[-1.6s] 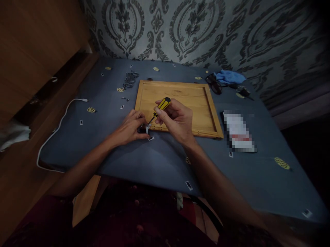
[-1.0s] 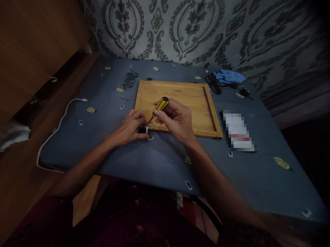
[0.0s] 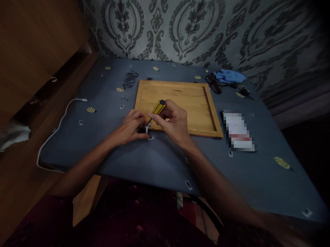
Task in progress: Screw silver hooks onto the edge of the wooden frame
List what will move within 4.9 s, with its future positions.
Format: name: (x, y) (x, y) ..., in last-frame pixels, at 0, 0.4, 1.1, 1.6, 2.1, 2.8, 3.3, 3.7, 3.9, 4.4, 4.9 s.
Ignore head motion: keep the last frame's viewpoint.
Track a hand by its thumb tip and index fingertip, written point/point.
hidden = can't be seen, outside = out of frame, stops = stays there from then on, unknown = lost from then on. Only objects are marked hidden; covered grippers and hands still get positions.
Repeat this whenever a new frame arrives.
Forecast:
right hand: (146, 113)/(160, 115) (150, 110)/(162, 114) (149, 111)/(154, 111) (150, 111)/(155, 107) unknown

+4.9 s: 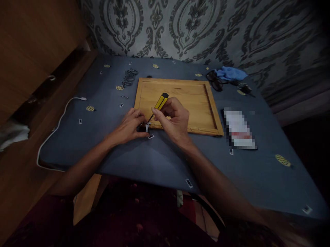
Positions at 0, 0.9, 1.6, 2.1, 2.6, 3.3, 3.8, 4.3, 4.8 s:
left hand: (152, 135)/(148, 125) (151, 134)/(148, 125) (151, 134)/(149, 124) (151, 134)/(148, 125) (151, 134)/(149, 125) (150, 134)/(147, 122) (168, 99)/(170, 101) (170, 103)/(168, 102) (168, 102)/(165, 101)
right hand: (150, 109)/(160, 110) (147, 110)/(155, 116) (148, 111)/(150, 106) (151, 107)/(158, 107) (150, 109)/(157, 112) (148, 110)/(153, 114) (150, 110)/(153, 113) (158, 116)/(159, 115) (152, 136)/(146, 130)

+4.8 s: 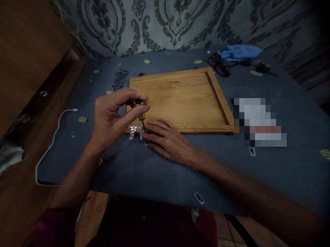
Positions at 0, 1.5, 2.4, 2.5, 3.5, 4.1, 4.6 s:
yellow and black screwdriver: (141, 112) (134, 116) (126, 109) (127, 110) (130, 113) (131, 111) hidden
left hand: (151, 105)/(149, 104) (139, 104)/(136, 95) (123, 102)/(124, 91) (126, 102)/(127, 92) (130, 106)/(131, 97) (139, 115)/(131, 97) unknown

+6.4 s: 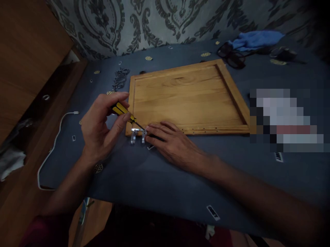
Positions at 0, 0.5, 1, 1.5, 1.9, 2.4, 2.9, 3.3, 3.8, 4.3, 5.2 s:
yellow and black screwdriver: (127, 114) (138, 112) (136, 112) (130, 108) (135, 112) (136, 113) (136, 114) (132, 110) (134, 112) stops
left hand: (131, 114)/(131, 93) (144, 112)/(147, 86) (143, 114)/(141, 89) (136, 112)/(135, 83) (139, 115)/(142, 89) (140, 117)/(142, 90) (141, 120)/(139, 90) (139, 116)/(137, 85) (139, 115)/(141, 87) (139, 117)/(142, 89) (143, 116)/(143, 92)

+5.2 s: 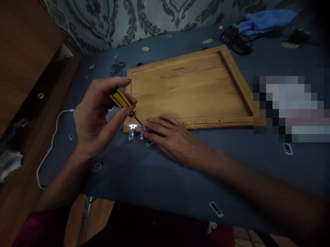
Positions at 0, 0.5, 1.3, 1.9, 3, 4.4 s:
yellow and black screwdriver: (126, 106) (122, 104) (127, 108) (128, 108) (115, 99) (126, 106)
left hand: (138, 110)/(135, 80) (133, 107)/(128, 75) (135, 113)/(139, 84) (136, 112)/(140, 81) (123, 99)/(113, 70) (131, 107)/(133, 80)

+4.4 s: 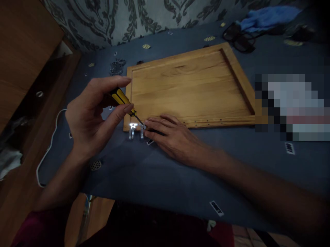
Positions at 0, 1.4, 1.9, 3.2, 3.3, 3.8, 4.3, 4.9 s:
left hand: (132, 105)/(133, 77) (131, 105)/(132, 76) (133, 109)/(135, 78) (137, 109)/(138, 81) (140, 110)/(146, 85) (136, 108)/(136, 78) (134, 104)/(126, 81) (136, 106)/(126, 86)

